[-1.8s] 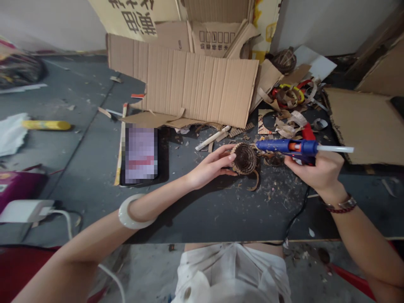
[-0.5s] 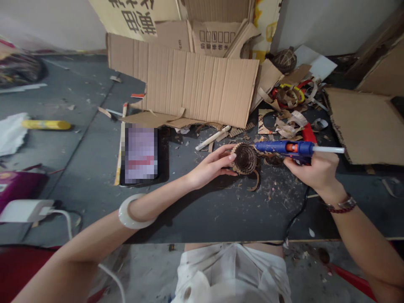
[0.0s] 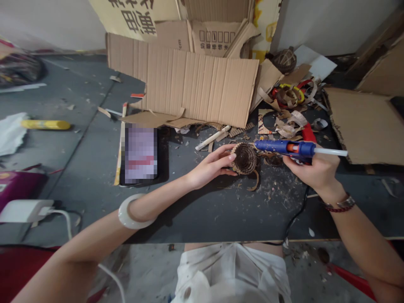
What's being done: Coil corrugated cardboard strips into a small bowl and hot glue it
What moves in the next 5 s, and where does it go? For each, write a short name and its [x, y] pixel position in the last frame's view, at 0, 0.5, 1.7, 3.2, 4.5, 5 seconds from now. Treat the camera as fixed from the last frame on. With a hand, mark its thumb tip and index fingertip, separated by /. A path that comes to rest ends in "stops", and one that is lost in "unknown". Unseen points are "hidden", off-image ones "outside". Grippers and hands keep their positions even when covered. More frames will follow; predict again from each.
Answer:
blue hot glue gun: [290, 149] [288, 150] [287, 152] [285, 157] [280, 161] [281, 160]
right hand: [284, 155]/[290, 146] [284, 155]/[290, 146] [283, 156]/[290, 149] [282, 158]/[287, 151] [280, 161]/[283, 155] [281, 159]/[284, 154]

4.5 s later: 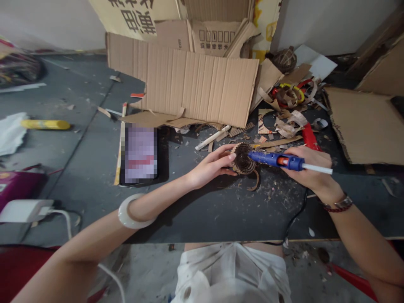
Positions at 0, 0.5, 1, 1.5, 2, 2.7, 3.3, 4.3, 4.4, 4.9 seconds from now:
blue hot glue gun: [280, 161] [281, 160] [279, 162] [281, 161] [281, 159] [280, 158] [283, 155] [286, 154] stops
right hand: [280, 160]/[283, 155] [281, 159]/[284, 153] [280, 160]/[283, 155] [279, 160]/[284, 155] [279, 160]/[284, 154] [280, 160]/[284, 153] [282, 158]/[286, 151] [283, 158]/[290, 151] stops

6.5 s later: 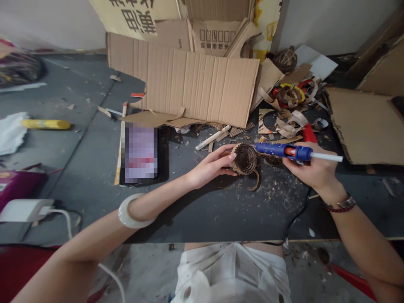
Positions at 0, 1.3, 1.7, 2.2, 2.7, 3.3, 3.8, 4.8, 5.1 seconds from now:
blue hot glue gun: [287, 151] [284, 156] [285, 158] [280, 158] [279, 158] [281, 162] [278, 162] [280, 160] [282, 159]
right hand: [285, 156]/[290, 149] [283, 158]/[286, 151] [282, 159]/[286, 152] [280, 160]/[284, 154] [279, 161]/[283, 155] [278, 162]/[283, 156] [279, 162]/[282, 157] [279, 161]/[284, 156] [280, 160]/[285, 155]

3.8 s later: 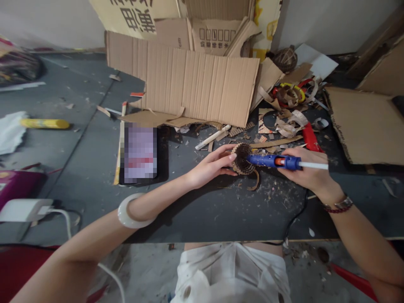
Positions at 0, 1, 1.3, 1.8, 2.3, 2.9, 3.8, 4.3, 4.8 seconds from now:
blue hot glue gun: [278, 162] [280, 160] [282, 159] [284, 154] [285, 152] [286, 153] stops
right hand: [279, 162]/[282, 156] [279, 161]/[284, 156] [280, 160]/[285, 155] [282, 158]/[287, 151] [283, 156]/[289, 147] [285, 155]/[290, 149] [283, 158]/[286, 152] stops

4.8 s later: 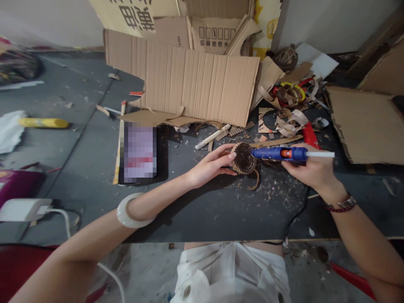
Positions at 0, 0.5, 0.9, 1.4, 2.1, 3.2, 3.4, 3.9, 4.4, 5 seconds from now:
blue hot glue gun: [283, 154] [284, 153] [282, 155] [283, 154] [284, 157] [288, 151] [291, 150] [299, 143] [315, 128] [306, 129]
left hand: [236, 154]/[241, 148] [237, 154]/[241, 148] [237, 154]/[241, 148] [236, 155]/[241, 148] [236, 154]/[241, 148] [236, 154]/[241, 148] [236, 155]/[241, 148] [235, 153]/[240, 147] [223, 140]/[240, 149] [238, 172]/[242, 157]
right hand: [283, 157]/[286, 150] [283, 157]/[287, 149] [282, 158]/[286, 151] [282, 157]/[286, 151] [281, 158]/[287, 152] [286, 155]/[291, 147] [286, 155]/[291, 146] [289, 150]/[299, 146] [291, 147]/[308, 143] [289, 149]/[313, 132]

